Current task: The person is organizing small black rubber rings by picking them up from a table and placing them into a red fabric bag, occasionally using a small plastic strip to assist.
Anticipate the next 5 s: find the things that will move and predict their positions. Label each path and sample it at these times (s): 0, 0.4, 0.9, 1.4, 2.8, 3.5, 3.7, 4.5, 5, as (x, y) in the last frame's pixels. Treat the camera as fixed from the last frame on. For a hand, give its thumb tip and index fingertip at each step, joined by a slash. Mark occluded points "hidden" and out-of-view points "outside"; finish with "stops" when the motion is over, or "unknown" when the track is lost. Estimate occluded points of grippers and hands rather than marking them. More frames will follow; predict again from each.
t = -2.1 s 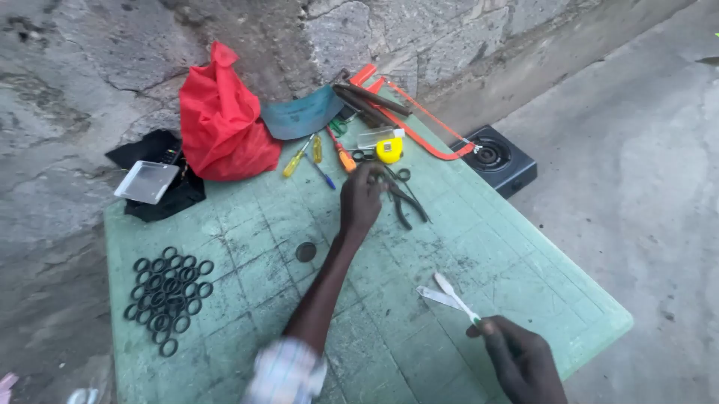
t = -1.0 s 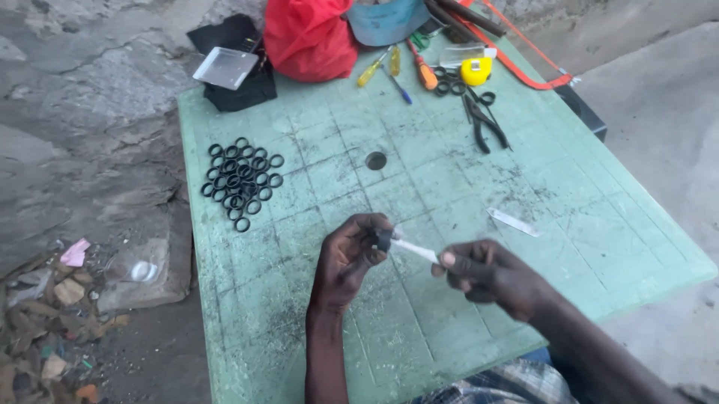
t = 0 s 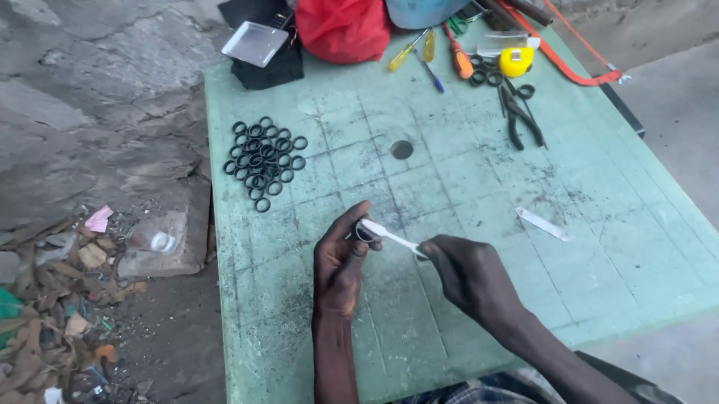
white toothbrush with green grip: (404, 244) (425, 233) (395, 259) (412, 225) (403, 271) (368, 268) (436, 233) (574, 228) (613, 231)
black rubber ring: (366, 231) (357, 240) (350, 244) (338, 246) (361, 247) (325, 245) hidden hidden hidden
left hand: (367, 242)/(365, 206) (355, 248)/(359, 226) (349, 253)/(355, 231) (337, 250)/(342, 245) (365, 251)/(364, 235) (329, 254)/(323, 235) (236, 200)/(226, 185) (444, 87)/(452, 69) (487, 101)/(490, 81)
right hand: (425, 249)/(422, 262) (451, 237)/(431, 271) (411, 267)/(416, 272) (432, 239)/(428, 249) (422, 286)/(433, 324) (385, 283)/(401, 301) (456, 260)/(465, 280) (587, 255)/(579, 280) (636, 256)/(609, 262)

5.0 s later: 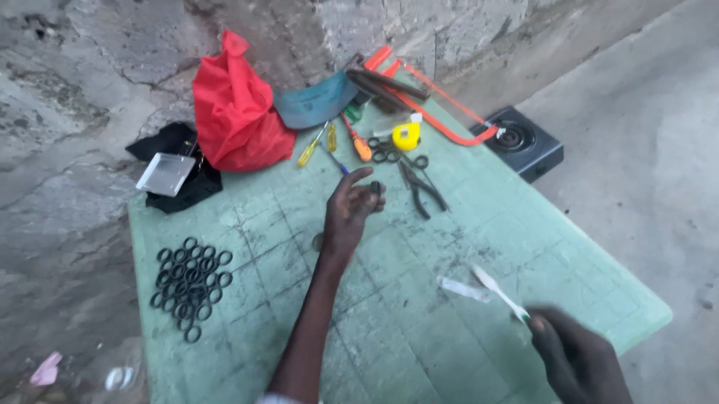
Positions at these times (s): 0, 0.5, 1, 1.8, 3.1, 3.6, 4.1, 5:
white toothbrush with green grip: (508, 301) outside (334, 338) (332, 343) (329, 318) (320, 340) (315, 352) (324, 337)
black rubber ring: (375, 189) (301, 322) (294, 332) (288, 346) (269, 351) (270, 347) (265, 356) (264, 346)
left hand: (374, 195)/(374, 176) (300, 323)/(297, 302) (288, 349)/(290, 317) (290, 354)/(294, 327) (261, 367)/(276, 333) (257, 364)/(270, 332) (271, 367)/(258, 339) (259, 359)/(262, 333)
right hand: (531, 325)/(514, 333) outside (382, 348)/(372, 341) (353, 349)/(356, 373) (351, 332)/(351, 337) (355, 348)/(343, 346) (336, 356)/(331, 347) (348, 349)/(332, 342)

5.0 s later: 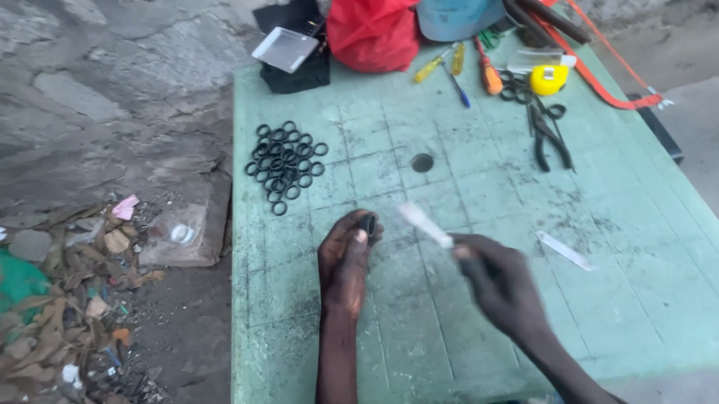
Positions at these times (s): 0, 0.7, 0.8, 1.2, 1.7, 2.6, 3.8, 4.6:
white toothbrush with green grip: (436, 232) (417, 195) (404, 220) (406, 207) (499, 231) (596, 239) (446, 291) (428, 256)
black rubber ring: (367, 226) (365, 210) (364, 207) (355, 205) hidden hidden hidden hidden
black rubber ring: (508, 93) (508, 93) (508, 93) (508, 93) (508, 93) hidden (401, 242) (392, 235)
left hand: (363, 234)/(365, 215) (356, 214)/(370, 204) (352, 213)/(366, 203) (346, 211)/(353, 201) (280, 148)/(267, 130) (503, 135)/(504, 134) (399, 252)/(404, 230) (394, 244)/(394, 224)
right hand: (460, 249)/(440, 241) (430, 220)/(424, 212) (427, 231)/(419, 223) (424, 227)/(418, 220) (516, 253)/(511, 248) (613, 263)/(599, 254) (464, 290)/(469, 325) (450, 267)/(449, 268)

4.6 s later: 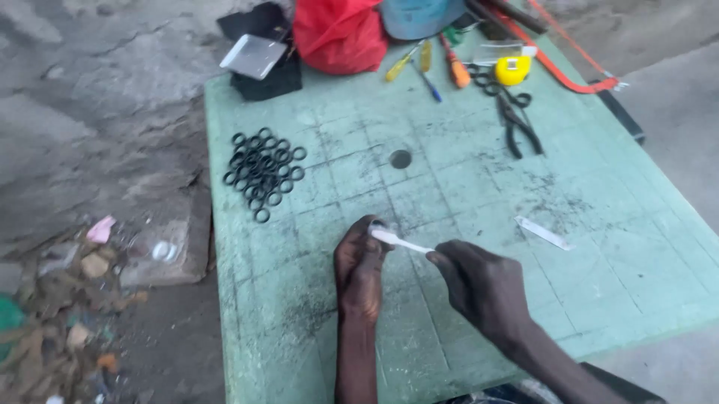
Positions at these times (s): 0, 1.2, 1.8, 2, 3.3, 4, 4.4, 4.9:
white toothbrush with green grip: (413, 247) (414, 220) (421, 257) (391, 261) (399, 267) (469, 265) (541, 263) (582, 222)
black rubber ring: (376, 230) (354, 236) (332, 245) (348, 238) (360, 249) hidden hidden hidden
black rubber ring: (492, 89) (492, 89) (492, 89) (492, 89) (492, 89) (492, 89) (492, 89) (479, 140)
left hand: (379, 239)/(378, 219) (357, 252)/(357, 223) (335, 245)/(337, 216) (349, 237)/(363, 216) (367, 255)/(365, 231) (287, 176)/(280, 157) (472, 106)/(480, 90) (474, 142)/(467, 130)
right hand: (435, 255)/(434, 257) (432, 239)/(432, 245) (438, 267)/(439, 290) (415, 275)/(418, 291) (427, 276)/(416, 272) (490, 278)/(475, 298) (560, 283)/(536, 294) (603, 244)/(589, 240)

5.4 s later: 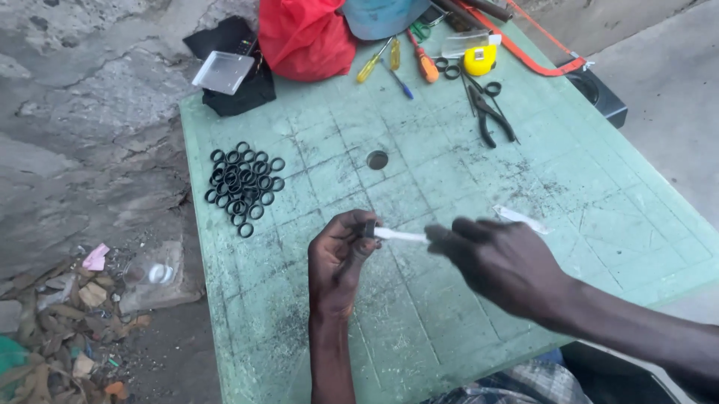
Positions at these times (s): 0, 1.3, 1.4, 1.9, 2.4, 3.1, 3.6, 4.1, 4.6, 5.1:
white toothbrush with green grip: (413, 237) (394, 268) (411, 286) (413, 271) (418, 255) (400, 253) (395, 305) (383, 250) (367, 245) (445, 210)
black rubber ring: (370, 229) (354, 263) (328, 259) (343, 265) (337, 278) (317, 260) (317, 267) (320, 270) (324, 260) (238, 178)
left hand: (375, 238)/(373, 216) (350, 268)/(343, 248) (340, 266)/(334, 247) (346, 279)/(336, 247) (334, 284)/(341, 257) (315, 271)/(322, 249) (320, 274)/(320, 255) (322, 276)/(317, 255) (331, 271)/(325, 251) (243, 186)/(234, 170)
right hand: (446, 244)/(435, 243) (414, 283)/(428, 294) (419, 298)/(446, 310) (437, 283)/(439, 294) (433, 270)/(436, 276) (424, 260)/(431, 262) (416, 292)/(417, 340) (401, 256)/(408, 265) (384, 262)/(391, 273) (462, 222)/(466, 238)

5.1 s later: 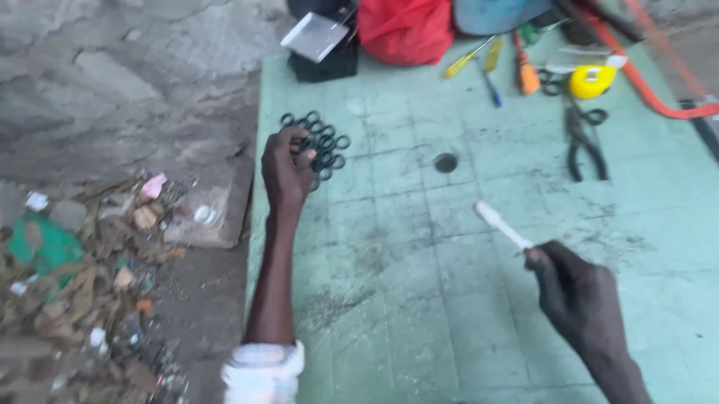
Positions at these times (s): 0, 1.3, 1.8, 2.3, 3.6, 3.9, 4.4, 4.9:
white toothbrush with green grip: (513, 235) (550, 253) (484, 289) (480, 333) (435, 247) (451, 232) (442, 268) (442, 293)
black rubber ring: (553, 88) (504, 227) (446, 255) (428, 259) (385, 245) (373, 249) (393, 258) (383, 262)
left hand: (308, 155)/(305, 137) (480, 225)/(482, 197) (440, 256)/(439, 230) (410, 269)/(413, 231) (376, 256)/(377, 229) (357, 253)/(377, 242) (385, 256)/(380, 254) (388, 278)/(367, 240)
right hand: (530, 253)/(529, 271) (584, 274)/(572, 256) (493, 307)/(492, 314) (511, 322)/(502, 366) (451, 271)/(455, 288) (463, 256)/(459, 268) (464, 283)/(463, 268) (463, 296)/(441, 311)

